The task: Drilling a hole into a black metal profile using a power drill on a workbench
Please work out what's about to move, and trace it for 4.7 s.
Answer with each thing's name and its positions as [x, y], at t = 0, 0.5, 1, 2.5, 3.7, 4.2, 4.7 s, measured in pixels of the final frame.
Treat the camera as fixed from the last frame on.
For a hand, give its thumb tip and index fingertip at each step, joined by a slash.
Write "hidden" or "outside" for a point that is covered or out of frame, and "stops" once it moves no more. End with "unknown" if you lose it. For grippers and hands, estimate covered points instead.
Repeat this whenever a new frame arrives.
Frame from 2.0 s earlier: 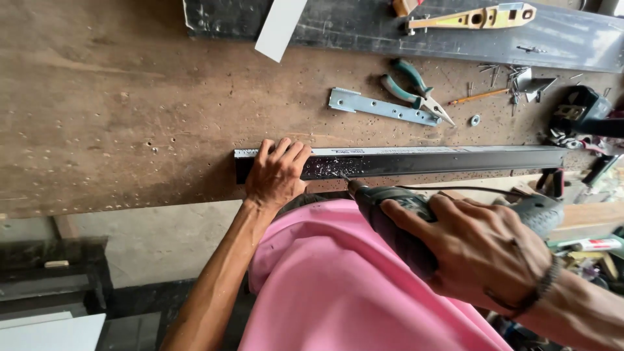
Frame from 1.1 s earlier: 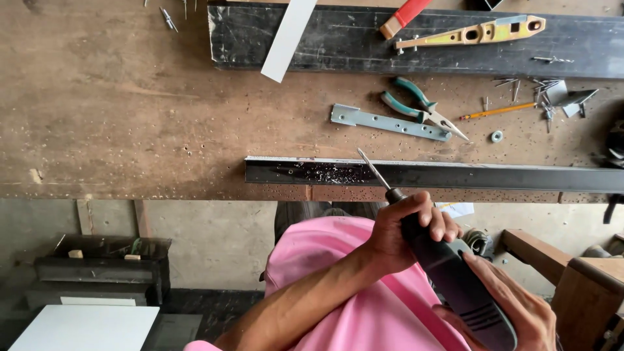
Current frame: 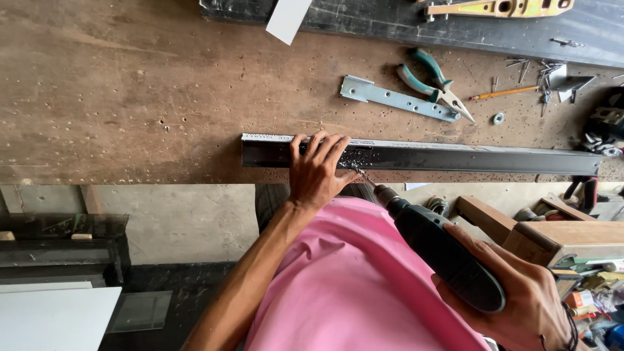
dark teal corded power drill: [441, 253] [437, 253] [419, 243] [406, 234] [409, 236] [417, 238] [426, 227]
left hand: [361, 173]/[347, 136] [360, 176]/[347, 136] [305, 152]/[320, 134] [311, 145]/[318, 135] [309, 146]/[319, 136] [306, 150]/[320, 137] [308, 148]/[322, 132]
right hand: [438, 284]/[454, 223] [435, 284]/[450, 223] [430, 275]/[424, 210] [408, 289]/[406, 208] [399, 301]/[397, 214] [409, 303]/[402, 216] [426, 267]/[401, 210]

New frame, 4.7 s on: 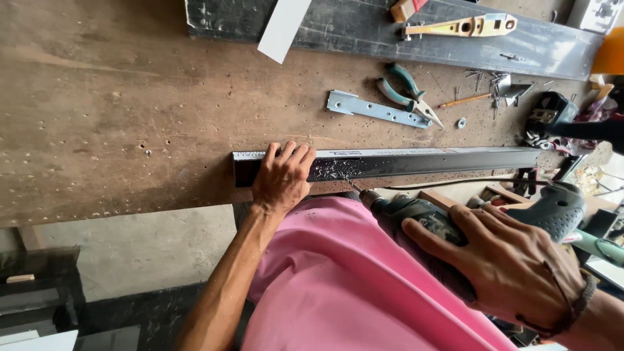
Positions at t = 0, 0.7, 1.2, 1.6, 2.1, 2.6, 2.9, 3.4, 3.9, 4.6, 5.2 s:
dark teal corded power drill: [434, 236] [447, 248] [465, 246] [515, 259] [463, 253] [452, 253] [448, 252] [445, 254] [432, 251] [430, 241] [426, 252]
left hand: [300, 165]/[312, 148] [312, 176]/[313, 150] [316, 179]/[314, 151] [461, 198]/[485, 185] [433, 189]/[428, 204] [358, 188]/[337, 150] [353, 185]/[336, 149] [352, 186]/[337, 150] [289, 173]/[304, 155] [295, 163]/[306, 152] [290, 164]/[305, 150]
right hand: [436, 273]/[410, 222] [439, 239]/[394, 231] [470, 267]/[450, 220] [500, 281]/[539, 236] [469, 279]/[485, 242] [453, 282]/[459, 231] [449, 282]/[456, 229] [447, 284]/[453, 228] [440, 289]/[430, 220] [439, 271]/[426, 203] [435, 294]/[423, 223]

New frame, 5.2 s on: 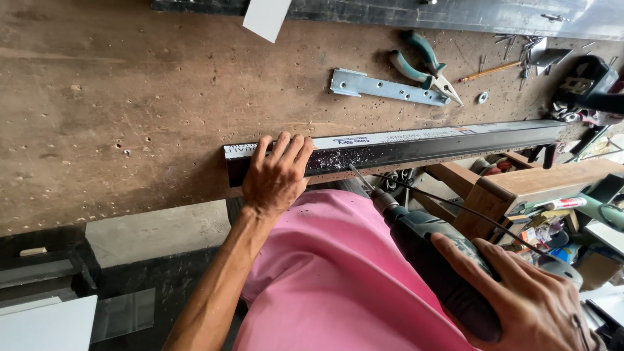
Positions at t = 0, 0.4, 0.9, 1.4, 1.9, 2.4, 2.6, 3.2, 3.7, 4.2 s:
dark teal corded power drill: [441, 263] [440, 264] [446, 259] [444, 231] [524, 256] [520, 270] [491, 265] [509, 254] [474, 266] [466, 265]
left hand: [291, 155]/[307, 139] [295, 154]/[307, 139] [294, 155]/[308, 140] [301, 164]/[307, 141] [339, 181]/[322, 134] [488, 200]/[484, 230] [461, 191]/[459, 218] [361, 157]/[350, 120] [369, 177]/[350, 135] [361, 173]/[352, 136]
right hand: [447, 306]/[440, 234] [435, 321]/[433, 235] [445, 312]/[439, 232] [451, 251]/[437, 203] [515, 288]/[530, 229] [493, 312]/[526, 243] [486, 294]/[509, 248] [497, 283]/[526, 231] [471, 299]/[484, 236] [465, 302]/[478, 236]

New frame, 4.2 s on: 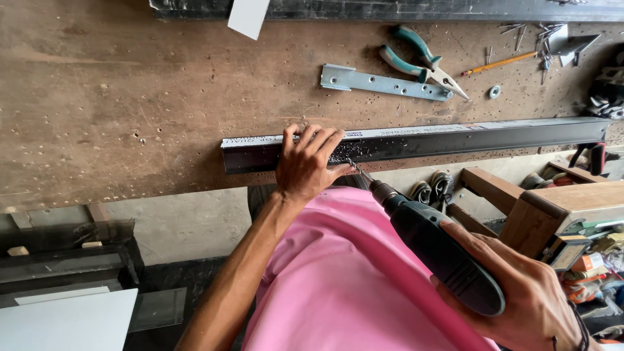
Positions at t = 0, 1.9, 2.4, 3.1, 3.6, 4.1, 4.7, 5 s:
dark teal corded power drill: [439, 251] [432, 191] [405, 182] [489, 240] [438, 249] [434, 249] [423, 242] [412, 238]
left hand: [354, 168]/[341, 130] [428, 134]/[442, 162] [409, 147]/[407, 178] [370, 164]/[355, 148] [359, 166]/[330, 124] [355, 167]/[331, 124] [319, 167]/[307, 132] [321, 166]/[308, 132]

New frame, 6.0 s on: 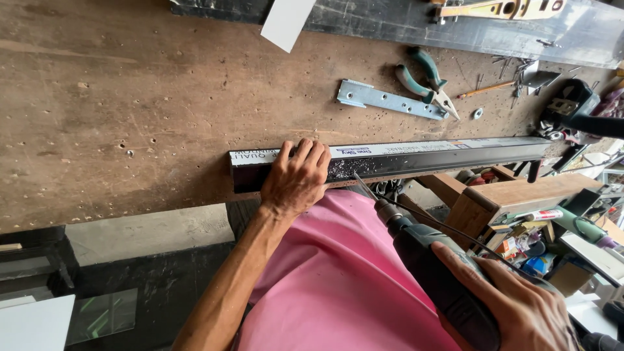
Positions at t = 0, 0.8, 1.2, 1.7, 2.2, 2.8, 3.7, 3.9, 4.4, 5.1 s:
dark teal corded power drill: [443, 270] [441, 272] [440, 260] [492, 276] [507, 284] [486, 278] [464, 276] [458, 276] [480, 275] [488, 284]
left hand: [319, 164]/[324, 147] [325, 172]/[323, 148] [324, 171]/[323, 147] [329, 181]/[326, 147] [486, 212]/[489, 239] [393, 202]/[372, 171] [363, 184]/[354, 148] [331, 177]/[331, 143] [333, 180]/[331, 141] [381, 158]/[353, 151]
right hand: [434, 340]/[444, 239] outside/[436, 244] [432, 325]/[421, 238] [491, 310]/[494, 241] [501, 300]/[519, 271] [478, 307]/[491, 249] [457, 309]/[469, 246] [453, 309]/[460, 240] [471, 307]/[485, 232] [478, 316]/[497, 251]

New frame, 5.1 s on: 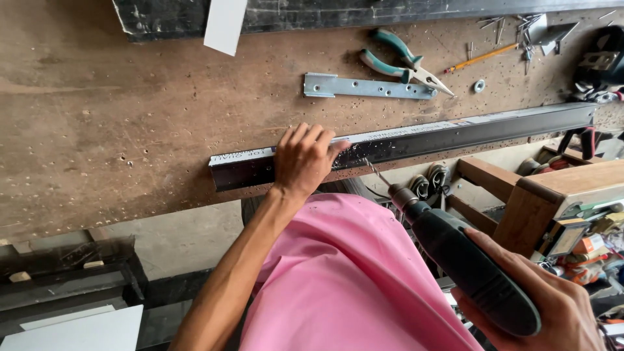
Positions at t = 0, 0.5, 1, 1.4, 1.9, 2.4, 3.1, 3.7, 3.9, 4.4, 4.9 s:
dark teal corded power drill: [468, 263] [432, 256] [423, 256] [423, 255] [416, 253] [401, 248] [401, 247] [403, 248] [409, 249] [401, 244] [408, 239]
left hand: [352, 144]/[329, 143] [353, 175]/[331, 136] [351, 174]/[330, 136] [350, 174]/[331, 137] [308, 166]/[313, 132] [289, 160]/[302, 140] [287, 159]/[301, 143] stops
right hand: [462, 301]/[474, 225] [432, 293]/[436, 219] [423, 289]/[427, 218] [423, 288]/[427, 217] [418, 287]/[412, 213] [407, 283]/[395, 208] [405, 276]/[401, 205] [395, 333]/[408, 219] [403, 338]/[405, 220] [387, 315]/[385, 218] [426, 296]/[388, 217]

